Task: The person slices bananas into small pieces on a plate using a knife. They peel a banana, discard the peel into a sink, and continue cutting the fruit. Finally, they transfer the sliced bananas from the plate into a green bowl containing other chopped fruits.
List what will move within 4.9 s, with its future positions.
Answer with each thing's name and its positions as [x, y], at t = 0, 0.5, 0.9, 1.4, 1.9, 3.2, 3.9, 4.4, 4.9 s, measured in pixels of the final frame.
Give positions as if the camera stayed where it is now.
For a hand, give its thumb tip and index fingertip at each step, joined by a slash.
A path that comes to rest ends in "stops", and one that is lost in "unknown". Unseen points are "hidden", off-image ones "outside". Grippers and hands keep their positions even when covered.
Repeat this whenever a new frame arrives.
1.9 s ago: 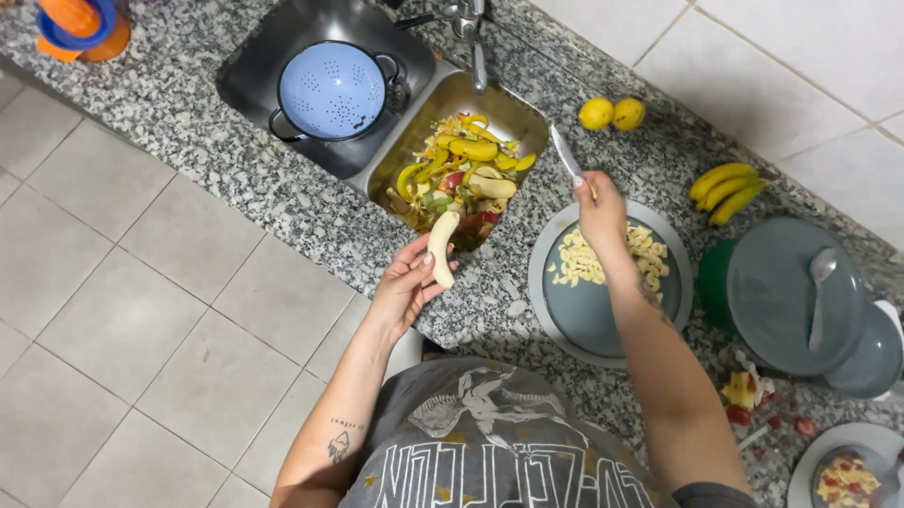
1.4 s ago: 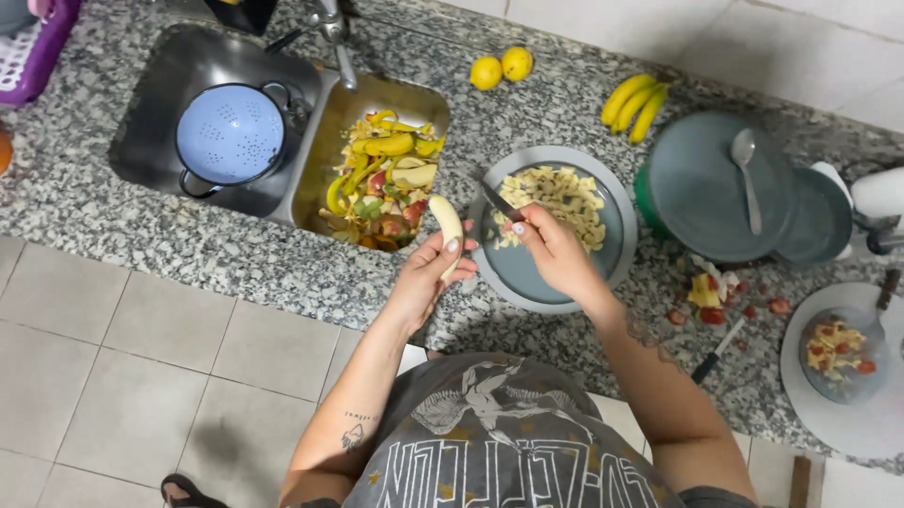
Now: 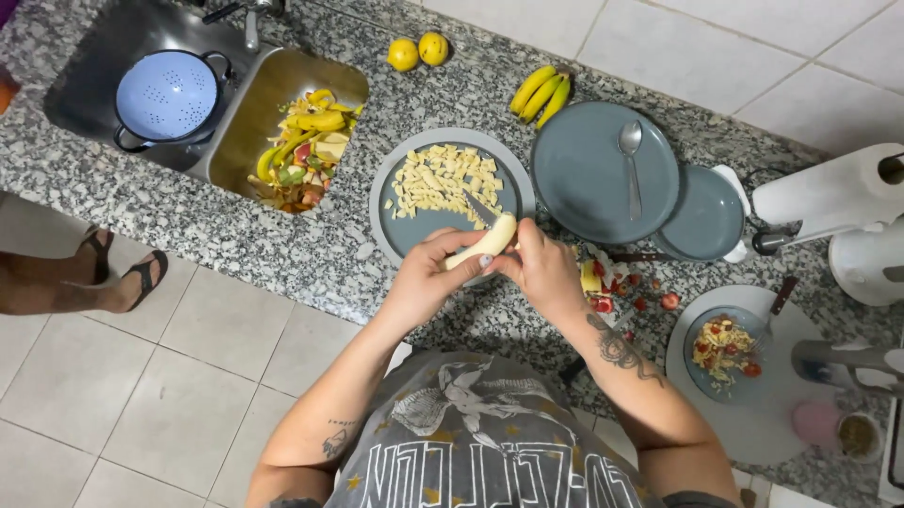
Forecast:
peeled banana: [487, 244] [474, 229] [460, 222] [449, 204] [438, 221] [428, 232] [428, 220] [421, 219] [440, 203]
small kitchen knife: [484, 214] [460, 208] [447, 205] [434, 211] [423, 213] [419, 233] [418, 234] [414, 242] [458, 201]
left hand: [483, 257]/[486, 234] [465, 243]/[464, 227] [466, 239]/[466, 222] [458, 224]/[455, 202] [433, 212]/[437, 198] [382, 216]/[431, 184] [455, 249]/[430, 192] [450, 238]/[424, 200] [424, 189]/[434, 186]
right hand: [482, 266]/[515, 243] [447, 284]/[491, 248] [435, 282]/[477, 241] [435, 267]/[467, 253] [431, 272]/[461, 257] [435, 277]/[440, 260] [429, 273]/[443, 243] [437, 268]/[446, 261] [469, 211]/[466, 240]

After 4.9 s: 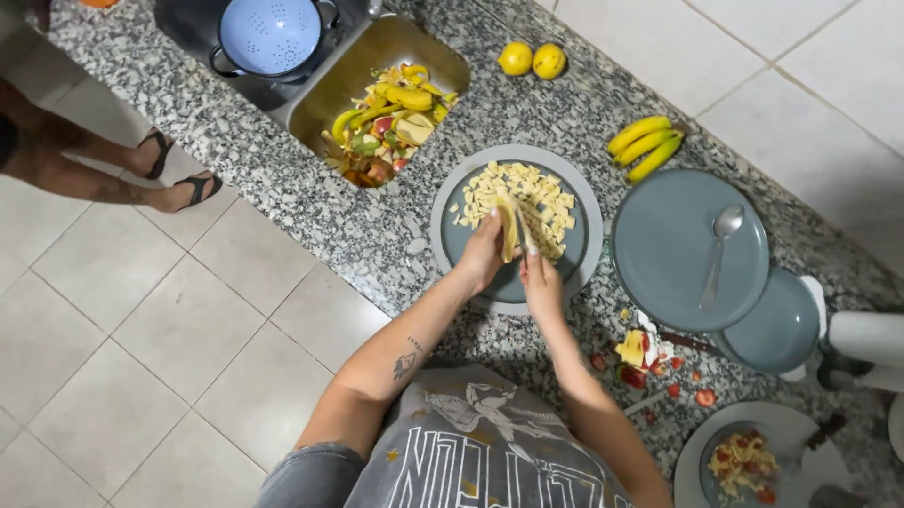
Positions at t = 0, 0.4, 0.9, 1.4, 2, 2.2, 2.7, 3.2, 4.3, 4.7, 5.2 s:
peeled banana: [507, 227] [503, 224] [502, 255] [509, 255] [506, 251] [505, 250] [502, 250] [500, 251] [493, 251] stops
small kitchen knife: [527, 234] [553, 241] [533, 280] [522, 269] [521, 263] [516, 263] [517, 258] [512, 258] [505, 253] [503, 254] [498, 258]
left hand: [497, 210]/[505, 207] [504, 234]/[504, 224] [499, 263]/[495, 247] [505, 263]/[501, 250] [500, 259]/[498, 247] [500, 258]/[497, 248] [499, 259]/[495, 247] [485, 259]/[487, 248] stops
right hand: [535, 248]/[522, 275] [558, 255]/[543, 271] [535, 319]/[534, 293] [527, 307]/[524, 276] [529, 306]/[525, 273] [522, 305]/[518, 273] [523, 301]/[520, 267] [519, 300]/[512, 268] [512, 296]/[507, 265] [511, 297]/[506, 265] [506, 298]/[500, 267]

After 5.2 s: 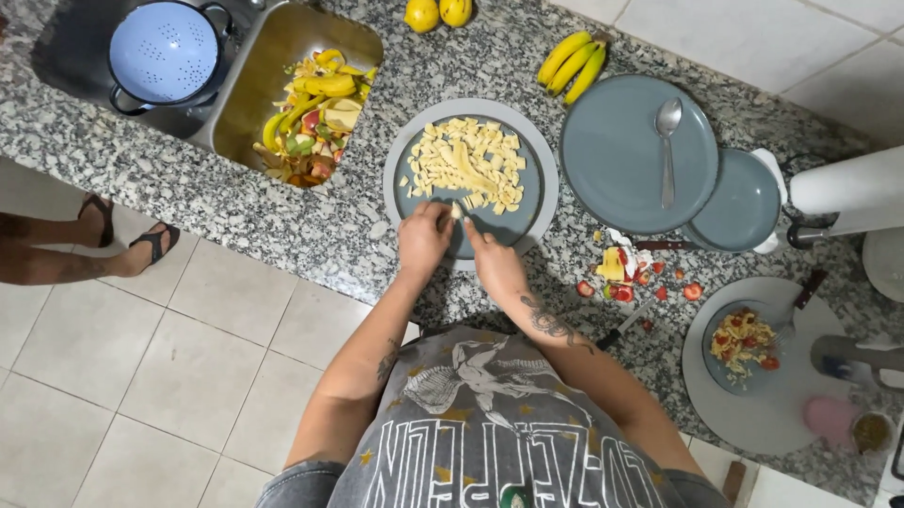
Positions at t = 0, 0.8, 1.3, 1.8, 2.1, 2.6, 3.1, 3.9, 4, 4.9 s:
left hand: [453, 221]/[448, 211] [453, 212]/[449, 200] [451, 209]/[449, 200] [450, 208]/[447, 199] [448, 214]/[443, 205] [446, 215]/[441, 206] [444, 211]/[442, 206] [434, 208]/[432, 203] [432, 217]/[427, 209] [439, 215]/[434, 210]

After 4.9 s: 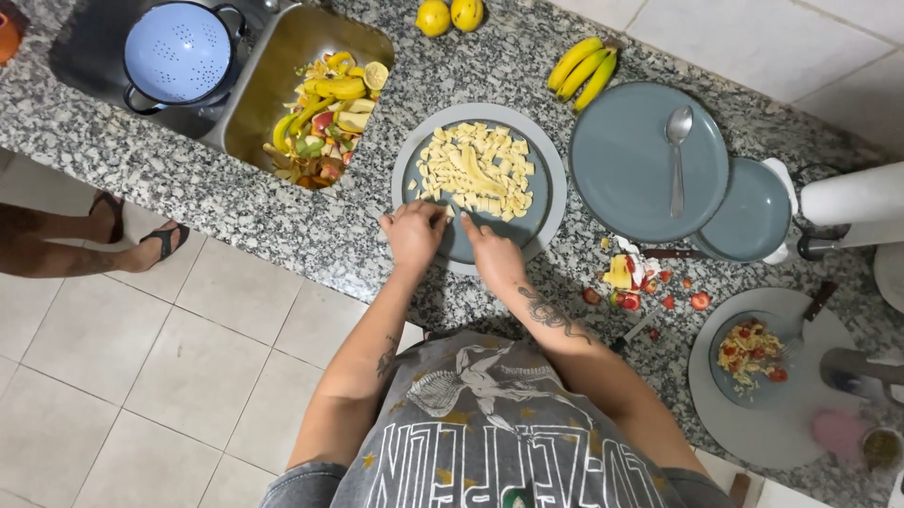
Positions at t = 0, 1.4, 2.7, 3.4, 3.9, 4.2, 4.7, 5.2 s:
peeled banana: [448, 212] [435, 202] [467, 214] [486, 214] stops
small kitchen knife: [459, 210] [459, 212] [497, 203] [504, 225] [497, 218] stops
left hand: [447, 219]/[442, 213] [441, 207]/[438, 199] [457, 225]/[460, 213] [482, 224]/[481, 209] stops
right hand: [485, 246]/[465, 218] [489, 248]/[467, 220] [524, 217]/[519, 210] [520, 263]/[513, 241] [510, 254]/[503, 230] stops

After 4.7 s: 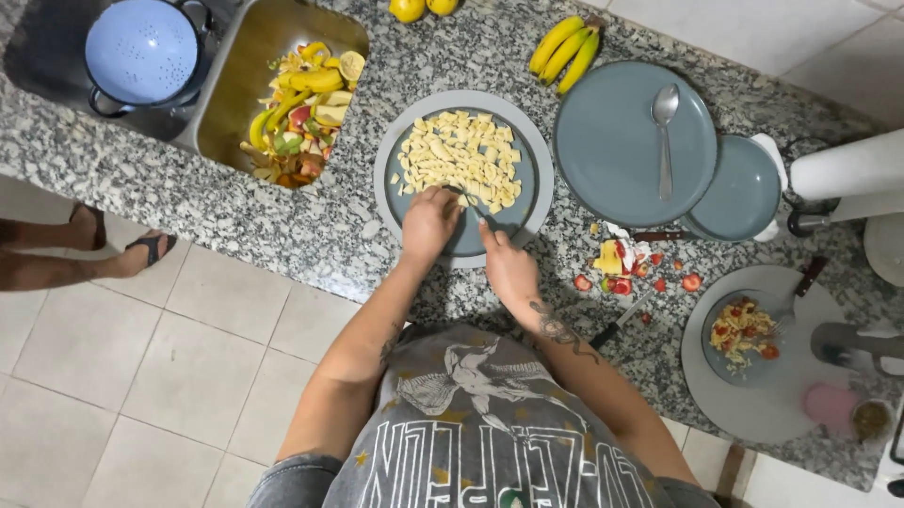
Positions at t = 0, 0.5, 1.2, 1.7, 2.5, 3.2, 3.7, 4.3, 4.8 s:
peeled banana: [462, 200] [465, 201] [464, 201] [464, 202] [459, 204] [459, 204] [457, 204] [447, 212] [447, 210]
small kitchen knife: [476, 212] [478, 209] [475, 210] [472, 215] [468, 216] [467, 216] [467, 218] [467, 221] [459, 225]
left hand: [460, 209]/[455, 198] [467, 211]/[461, 199] [463, 211]/[457, 202] [461, 212]/[454, 201] [455, 215]/[452, 201] [455, 214]/[450, 202] [455, 216]/[449, 203] [447, 222]/[442, 209] [447, 221]/[441, 210]
right hand: [496, 248]/[484, 223] [494, 242]/[487, 221] [489, 242]/[480, 220] [491, 246]/[480, 224] [487, 248]/[476, 224] [484, 247]/[472, 225] [485, 247]/[472, 224] [486, 248]/[474, 230] [477, 253]/[468, 231]

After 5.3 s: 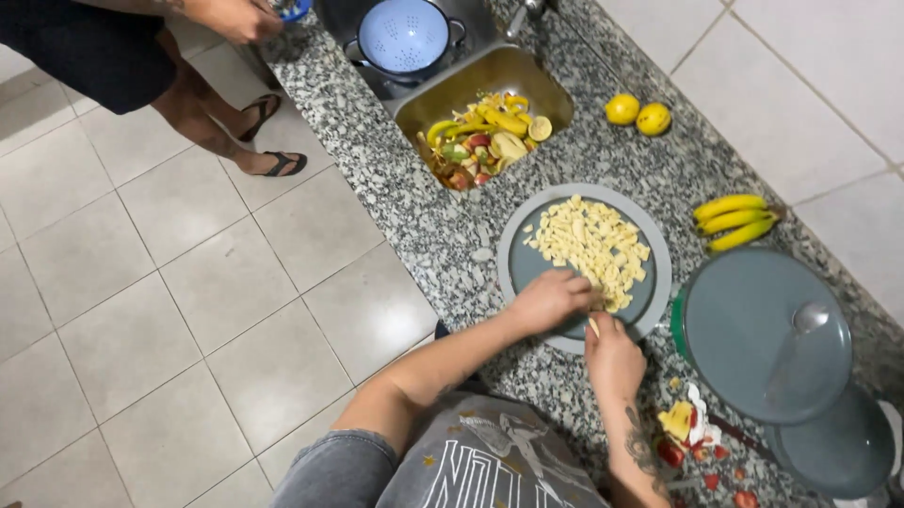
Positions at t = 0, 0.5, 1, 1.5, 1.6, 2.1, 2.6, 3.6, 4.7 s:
small kitchen knife: [592, 322] [626, 326] [581, 306] [567, 300] stops
left hand: [590, 311]/[589, 306] [561, 266]/[585, 252] [551, 293]/[557, 281] [554, 294]/[559, 284] [552, 294]/[558, 283] [554, 293]/[560, 283] [554, 293]/[559, 283] [550, 292]/[551, 281] [540, 293]/[539, 284]
right hand: [587, 332]/[592, 317] [632, 357]/[641, 350] [578, 347]/[579, 320] [565, 336]/[567, 310] stops

